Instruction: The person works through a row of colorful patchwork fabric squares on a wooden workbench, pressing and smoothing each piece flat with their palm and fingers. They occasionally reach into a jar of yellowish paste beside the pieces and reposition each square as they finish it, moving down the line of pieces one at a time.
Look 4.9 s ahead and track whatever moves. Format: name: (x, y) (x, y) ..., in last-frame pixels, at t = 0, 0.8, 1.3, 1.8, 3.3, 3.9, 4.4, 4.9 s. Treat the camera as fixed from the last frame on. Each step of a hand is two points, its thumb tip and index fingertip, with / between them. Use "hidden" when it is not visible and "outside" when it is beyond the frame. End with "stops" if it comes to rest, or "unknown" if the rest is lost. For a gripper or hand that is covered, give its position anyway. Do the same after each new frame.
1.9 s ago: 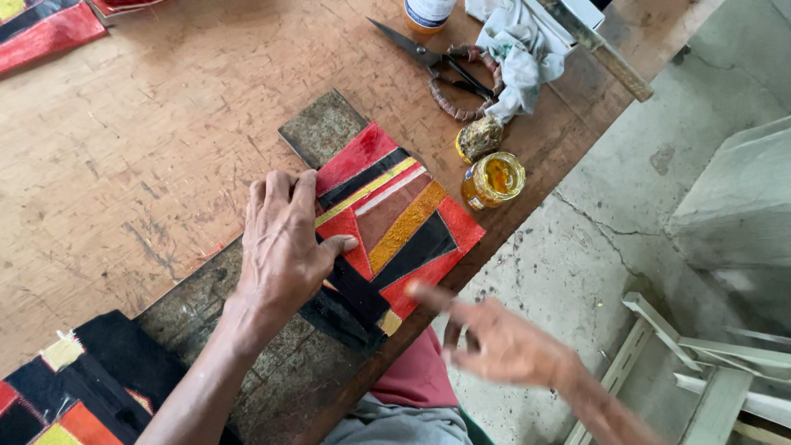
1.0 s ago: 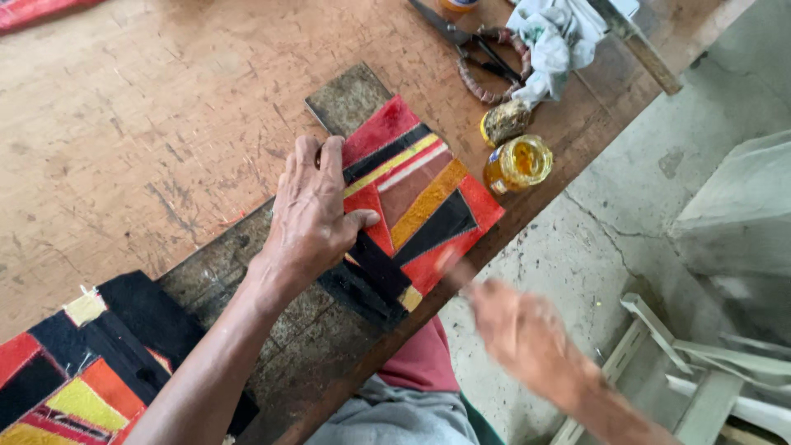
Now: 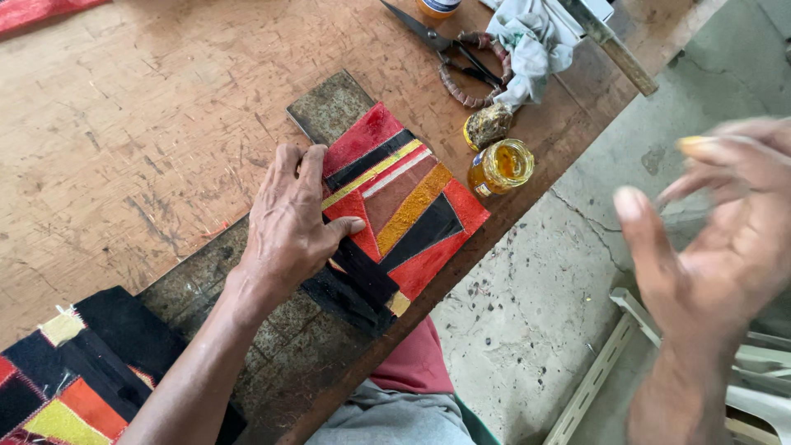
right hand: (591, 196)/(634, 156) (445, 347)/(400, 290) (448, 325)/(421, 285) (505, 209)/(507, 175) (430, 353)/(403, 297) (430, 352)/(401, 291) (432, 360)/(392, 295) (467, 295)/(419, 252)

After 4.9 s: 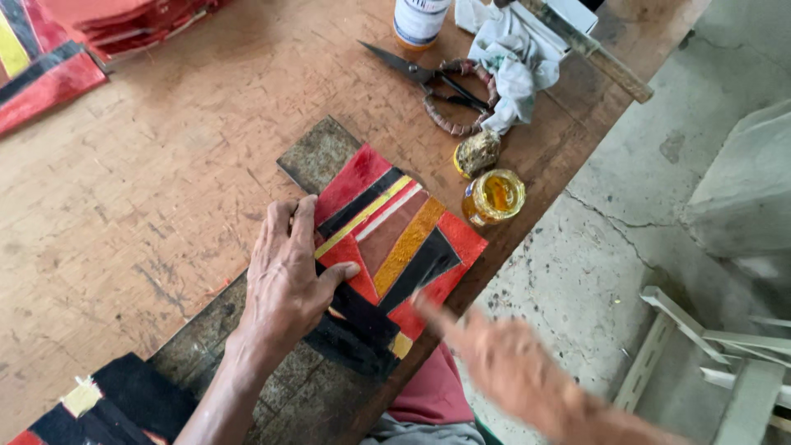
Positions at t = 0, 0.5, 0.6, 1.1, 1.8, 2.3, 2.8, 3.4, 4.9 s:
patchwork square with ochre, yellow and white stripes: (377, 262) (375, 259) (374, 258) (354, 260) (209, 150) (266, 86) (258, 73) stops
patchwork square with yellow and brown triangles: (99, 418) (99, 418) (99, 418) (99, 418) (99, 418) (99, 418) (99, 418) outside (364, 250)
left hand: (354, 270)/(309, 196) (352, 272)/(308, 197) (351, 273)/(305, 198) (288, 241)/(294, 190) (227, 178)/(222, 132) (284, 117)/(291, 74) (285, 133)/(281, 70) (136, 394)/(62, 356) (284, 244)/(292, 212)
right hand: (474, 324)/(421, 283) (508, 299)/(467, 245) (504, 302)/(474, 248) (435, 334)/(430, 290) (348, 294)/(334, 259) (345, 279)/(332, 242) (357, 273)/(349, 228) (225, 373)/(185, 295) (495, 295)/(501, 232)

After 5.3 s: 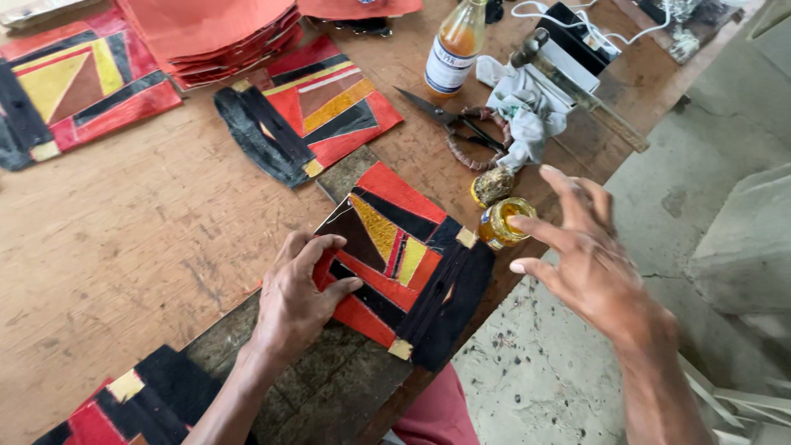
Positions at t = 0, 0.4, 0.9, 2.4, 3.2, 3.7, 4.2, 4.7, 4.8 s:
patchwork square with yellow and brown triangles: (398, 263) (398, 267) (393, 270) (394, 264) (384, 272) stops
left hand: (357, 283)/(339, 240) (352, 285)/(338, 242) (342, 283)/(331, 240) (341, 280)/(337, 233) (412, 286)/(411, 242) stops
right hand: (514, 274)/(511, 224) (521, 266)/(521, 244) (632, 321)/(675, 276) (435, 437)/(410, 382) (490, 360)/(464, 317) (508, 267)/(514, 241) (610, 295)/(649, 239) (481, 376)/(455, 307) (467, 385)/(445, 311)

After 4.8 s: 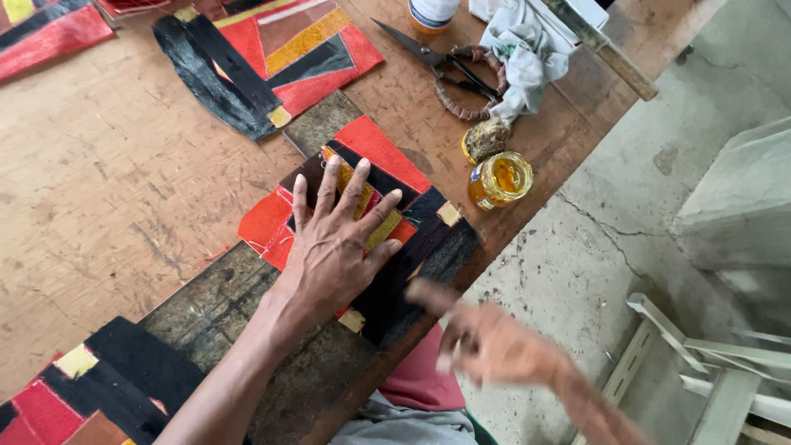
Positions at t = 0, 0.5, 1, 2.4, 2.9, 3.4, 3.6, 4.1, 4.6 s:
patchwork square with yellow and brown triangles: (366, 232) (364, 228) (366, 230) (347, 264) (359, 255) (375, 250) (373, 249) stops
left hand: (398, 247)/(396, 197) (401, 243)/(399, 194) (399, 244)/(400, 192) (375, 208)/(377, 171) (330, 197)/(310, 178) (352, 234)/(348, 180) (350, 230)/(348, 176) stops
right hand: (451, 346)/(430, 272) (435, 376)/(392, 327) (460, 345)/(434, 285) (524, 245)/(520, 182) (496, 230)/(499, 190) (654, 281)/(679, 226) (510, 322)/(497, 236) (452, 370)/(428, 296) (418, 395)/(392, 316)

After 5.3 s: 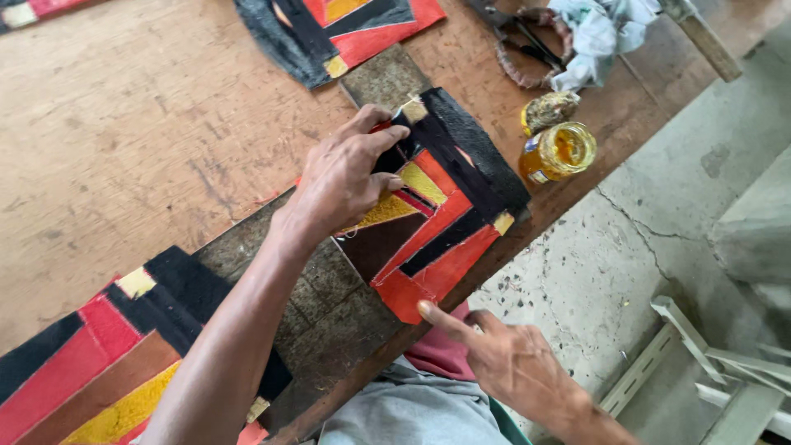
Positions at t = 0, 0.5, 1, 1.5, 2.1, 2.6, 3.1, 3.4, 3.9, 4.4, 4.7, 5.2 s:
patchwork square with yellow and brown triangles: (418, 204) (417, 204) (416, 208) (416, 213) (413, 212) (415, 213) (414, 211) (416, 208) (418, 205) (412, 210) (414, 211) (396, 202)
left hand: (401, 188)/(406, 131) (402, 184)/(405, 126) (395, 189)/(401, 134) (394, 189)/(400, 133) (396, 190)/(400, 134) (396, 190)/(397, 133) (396, 190)/(398, 133) (397, 189)/(399, 133) (398, 188)/(400, 131) (394, 189)/(398, 132) (394, 193)/(397, 136) (345, 156)/(346, 128)
right hand: (471, 348)/(426, 303) (464, 365)/(424, 326) (535, 268)/(529, 213) (567, 233)/(551, 204) (556, 200)/(563, 171) (540, 281)/(548, 191) (496, 308)/(485, 231) (475, 333)/(444, 253) (461, 339)/(414, 290) (532, 270)/(521, 212) (529, 287)/(501, 231) (577, 240)/(589, 183)

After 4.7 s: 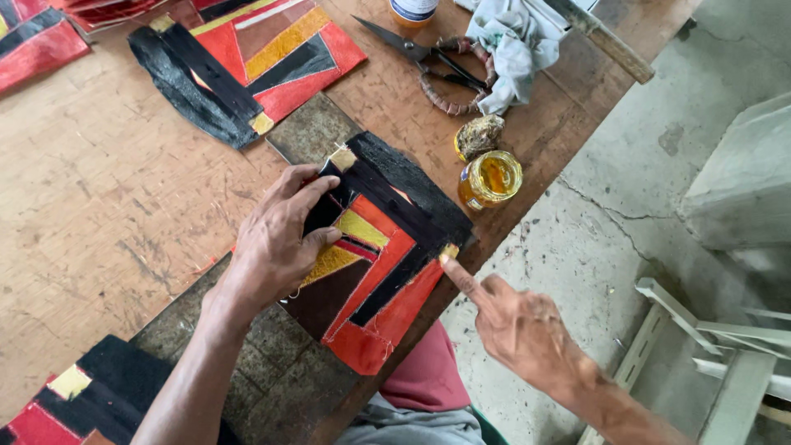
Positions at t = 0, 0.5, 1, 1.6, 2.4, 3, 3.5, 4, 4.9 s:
patchwork square with yellow and brown triangles: (362, 251) (342, 246) (351, 235) (352, 238) (357, 237) (357, 240) (361, 236) (353, 242) (362, 250)
left hand: (339, 237)/(333, 181) (282, 209)/(280, 181) (327, 278)/(322, 229) (333, 296)/(323, 236) (329, 296)/(322, 240) (331, 290)/(322, 235) (333, 289)/(322, 235) (315, 288)/(283, 217) (350, 255)/(292, 157)
right hand: (491, 306)/(452, 257) (521, 259)/(520, 204) (496, 222)/(499, 188) (601, 329)/(622, 223) (432, 412)/(397, 343) (445, 350)/(409, 277) (439, 370)/(391, 329) (532, 252)/(525, 195) (632, 283)/(631, 228)

